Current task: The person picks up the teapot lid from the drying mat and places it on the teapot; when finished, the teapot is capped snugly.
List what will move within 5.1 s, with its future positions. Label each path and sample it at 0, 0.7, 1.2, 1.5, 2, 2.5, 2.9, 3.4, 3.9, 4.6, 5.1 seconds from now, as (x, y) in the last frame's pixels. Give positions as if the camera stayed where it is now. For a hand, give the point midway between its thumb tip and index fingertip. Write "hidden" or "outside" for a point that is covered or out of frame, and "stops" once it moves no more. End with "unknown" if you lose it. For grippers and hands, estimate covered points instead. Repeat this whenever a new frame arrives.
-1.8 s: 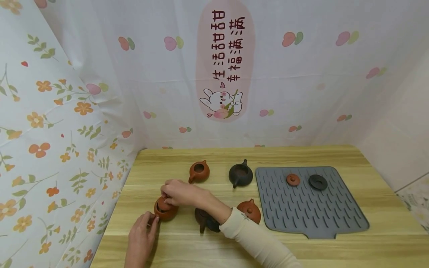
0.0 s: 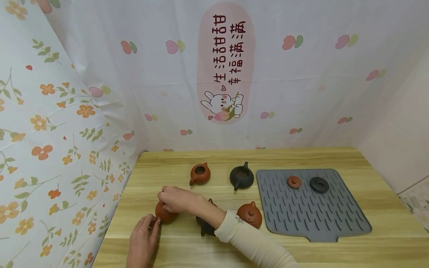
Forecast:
black teapot lid: (319, 185) (319, 185) (319, 185) (319, 185) (319, 185) (319, 183) (318, 184) (317, 183) (317, 183) (316, 183) (311, 179)
left hand: (160, 222) (156, 218) (203, 195) (228, 187) (241, 181) stops
right hand: (165, 207) (207, 179) (286, 165) (314, 171) (322, 177) (322, 179) (322, 182) (324, 183) (322, 184) (322, 184) (316, 179)

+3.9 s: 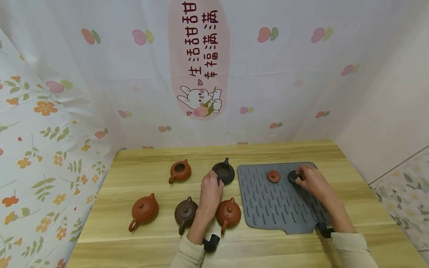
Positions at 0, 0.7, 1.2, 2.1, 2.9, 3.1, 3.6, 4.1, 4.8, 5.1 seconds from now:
black teapot lid: (296, 177) (295, 177) (289, 174) (279, 172) (263, 169) (260, 168) (249, 166) (240, 166) (227, 167) (223, 168)
right hand: (301, 178) (301, 178) (294, 174) (284, 172) (269, 168) (266, 167) (255, 166) (246, 166) (231, 166) (227, 166)

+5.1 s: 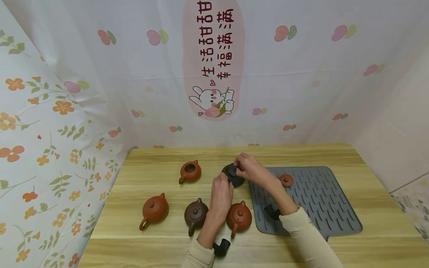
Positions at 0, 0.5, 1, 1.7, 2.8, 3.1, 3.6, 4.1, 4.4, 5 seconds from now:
small red clay teapot lid: (287, 180) (287, 180) (287, 180) hidden (285, 180) (285, 180) (284, 180) (280, 178) (277, 177) (270, 172)
left hand: (233, 182) (232, 182) (232, 182) (186, 172) (183, 179) stops
right hand: (238, 168) (235, 169) (235, 170) (271, 167) (292, 179) (289, 181) (289, 181) (285, 180) (281, 178) (274, 173)

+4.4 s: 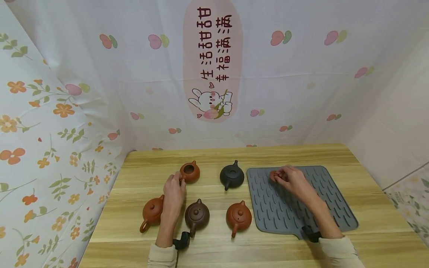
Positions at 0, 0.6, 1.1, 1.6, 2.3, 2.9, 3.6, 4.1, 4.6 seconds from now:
small red clay teapot lid: (275, 176) (268, 172) (258, 166) (252, 164) (242, 164) (233, 165) (221, 166) (213, 165) (208, 166)
right hand: (279, 177) (272, 173) (262, 167) (256, 166) (245, 165) (236, 166) (223, 167) (216, 166) (210, 166)

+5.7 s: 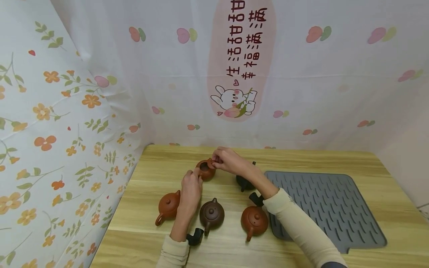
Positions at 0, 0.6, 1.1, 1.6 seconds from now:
right hand: (214, 163) (208, 162) (205, 165) (206, 166)

